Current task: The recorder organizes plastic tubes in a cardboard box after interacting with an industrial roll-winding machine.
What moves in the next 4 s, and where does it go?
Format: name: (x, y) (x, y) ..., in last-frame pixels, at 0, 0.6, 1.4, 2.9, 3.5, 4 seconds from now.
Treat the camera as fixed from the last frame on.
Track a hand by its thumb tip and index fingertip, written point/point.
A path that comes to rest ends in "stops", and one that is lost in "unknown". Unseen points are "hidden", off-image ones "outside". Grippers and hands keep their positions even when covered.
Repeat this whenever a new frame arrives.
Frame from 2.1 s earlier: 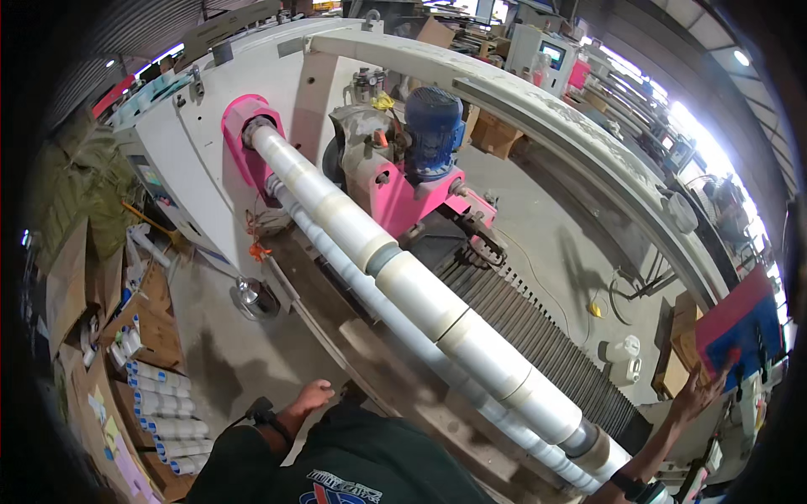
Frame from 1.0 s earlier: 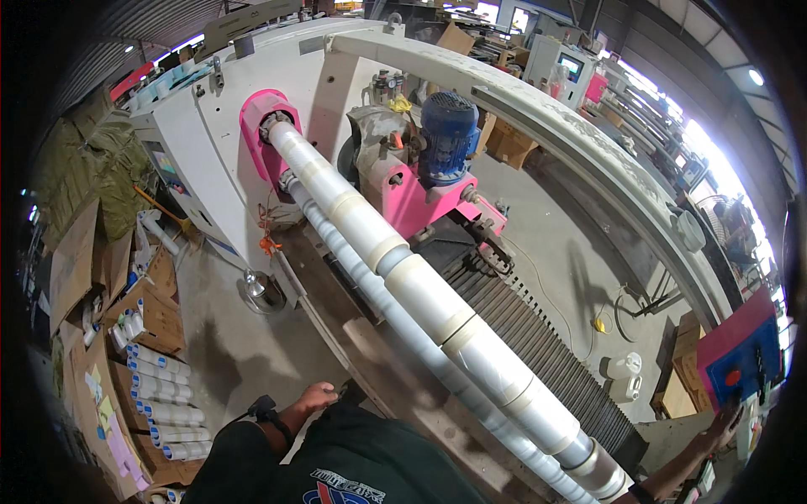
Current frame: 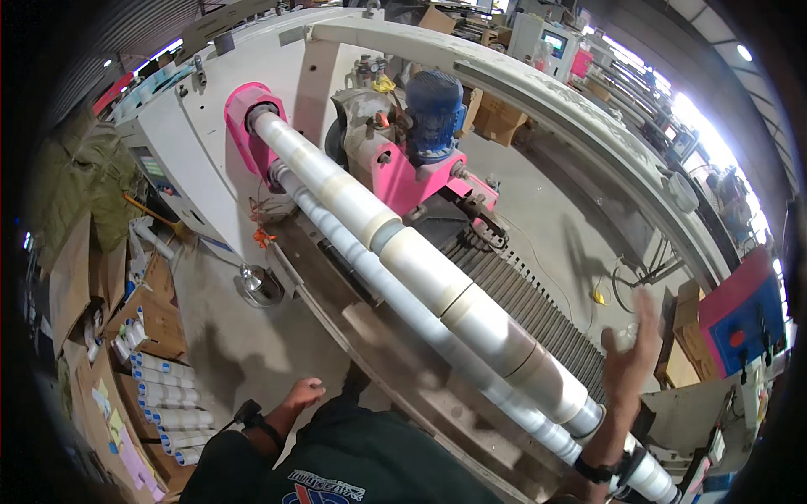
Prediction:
left hand: (324, 391)/(321, 384) (259, 391)/(261, 388) (232, 346)/(235, 343) (235, 315)/(235, 316) stops
right hand: (612, 336)/(639, 294) (333, 344)/(336, 311) (280, 269)/(280, 238) (365, 232)/(382, 191) stops

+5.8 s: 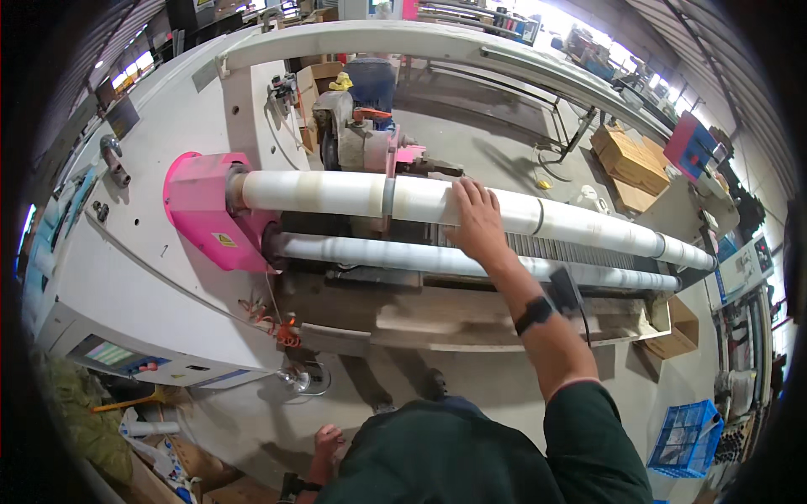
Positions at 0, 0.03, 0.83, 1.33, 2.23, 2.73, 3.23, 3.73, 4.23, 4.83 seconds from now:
left hand: (337, 429)/(338, 428) (336, 430)/(337, 429) (331, 420)/(329, 420) (330, 409)/(328, 404) (326, 391)/(325, 388) (330, 392)/(327, 388) (327, 398)/(324, 394) (317, 410)/(315, 407) stops
right hand: (451, 231)/(458, 185) (450, 234)/(460, 189) (450, 386)/(457, 370) (458, 401)/(463, 390) (448, 411)/(454, 406) (450, 414)/(457, 406) (439, 308)/(445, 280) (385, 223)/(388, 181) (377, 217)/(377, 173) (436, 412)/(448, 389)

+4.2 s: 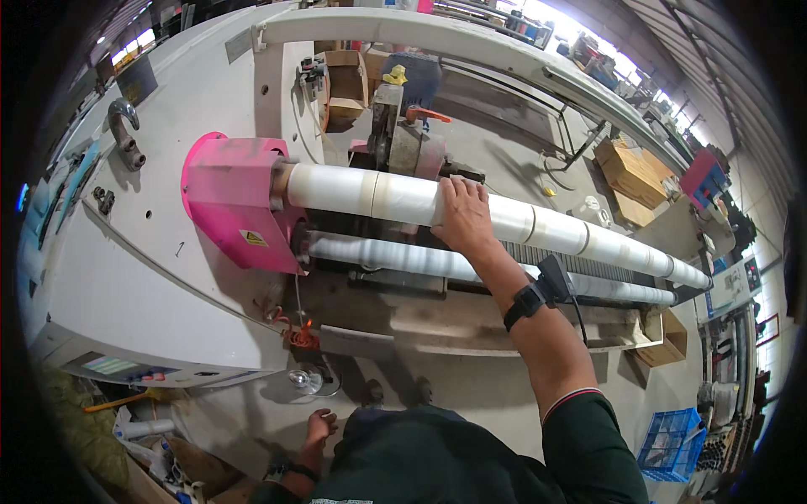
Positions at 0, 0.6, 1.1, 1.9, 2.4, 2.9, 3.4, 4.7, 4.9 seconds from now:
left hand: (334, 416)/(331, 410) (334, 416)/(332, 411) (349, 393)/(348, 386) (432, 408)/(433, 405) (497, 397)/(493, 392) (546, 377)/(543, 374) (586, 386)/(584, 383) (616, 356)/(616, 354) (632, 363)/(633, 362)
right hand: (438, 227)/(445, 182) (467, 416)/(477, 395) (473, 450)/(482, 444) (478, 496)/(475, 496) (528, 489)/(523, 490) (563, 472)/(558, 473) (603, 456)/(597, 458) (642, 421)/(636, 424) (650, 415)/(645, 419)

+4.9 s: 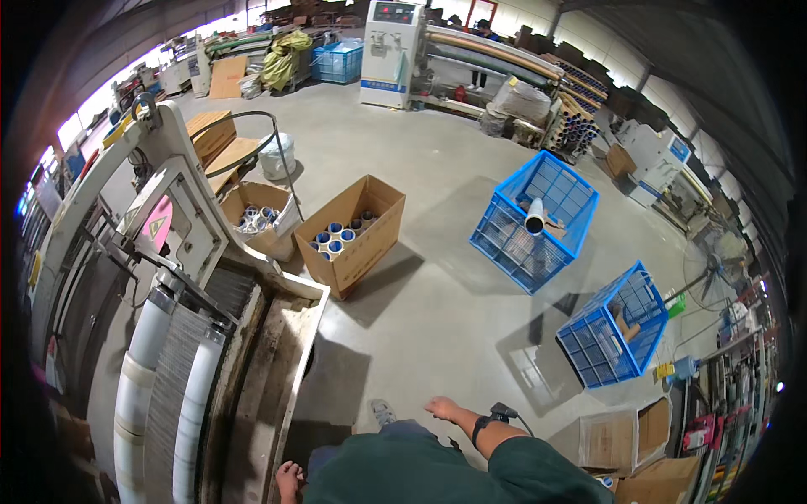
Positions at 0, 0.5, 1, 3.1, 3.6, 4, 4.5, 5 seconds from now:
left hand: (296, 466)/(294, 466) (286, 461)/(282, 457) (288, 448)/(286, 445) unknown
right hand: (422, 410)/(428, 410) (400, 392)/(405, 395) (402, 392)/(406, 391) (415, 401)/(420, 401) (418, 399)/(421, 401) (417, 397)/(419, 399) (411, 398)/(415, 401) (407, 400)/(414, 400)

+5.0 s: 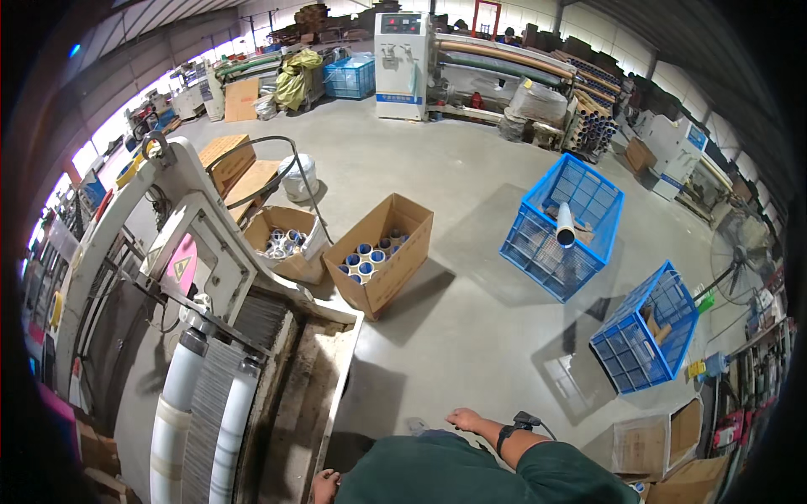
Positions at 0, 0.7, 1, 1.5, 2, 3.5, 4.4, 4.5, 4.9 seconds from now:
row of white film rolls: (168, 460) (168, 460) (168, 460) (168, 460) (168, 460) (168, 460) (147, 467) (144, 473) (147, 479)
left hand: (334, 472)/(330, 469) (339, 470)/(336, 468) (342, 471)/(337, 469) (342, 473)/(339, 472) (342, 474)/(340, 473) (319, 468)/(319, 468) outside outside unknown
right hand: (444, 423)/(451, 422) (445, 422)/(452, 424) (445, 423)/(451, 424) (444, 425)/(450, 424) (443, 427)/(447, 425) (441, 417)/(447, 421) (438, 390)/(440, 393) (420, 375)/(421, 376) (273, 317)/(272, 303)

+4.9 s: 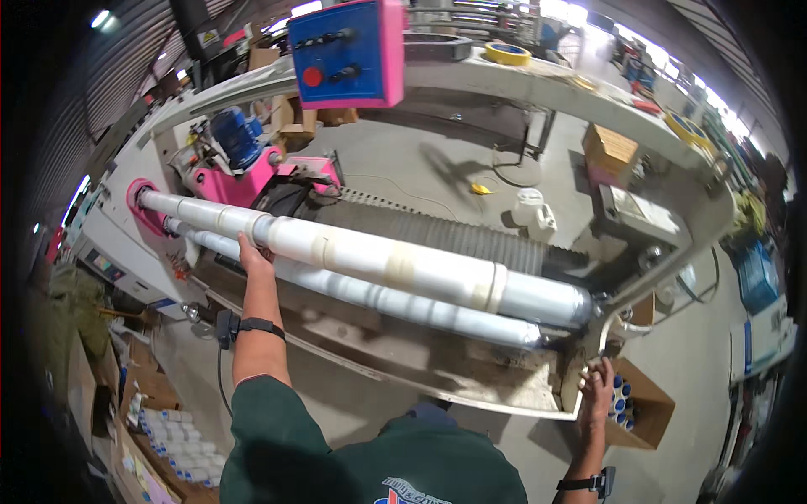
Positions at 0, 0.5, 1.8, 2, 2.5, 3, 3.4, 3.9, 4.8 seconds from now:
row of white film rolls: (378, 260) hidden (492, 286) (486, 287) (472, 286) (462, 289) (563, 309) (637, 395) (635, 413)
narrow white roll offcut: (497, 287) hidden (564, 302) (563, 301) (558, 305) (572, 310) (645, 328) (683, 430) (611, 463)
right hand: (597, 373)/(605, 359) (572, 305)/(587, 288) (589, 301)/(583, 287) (589, 301)/(581, 287) (584, 299)/(574, 288) (595, 306)/(593, 292) (681, 331)/(675, 319) (709, 413)/(706, 414) (630, 449)/(621, 455)

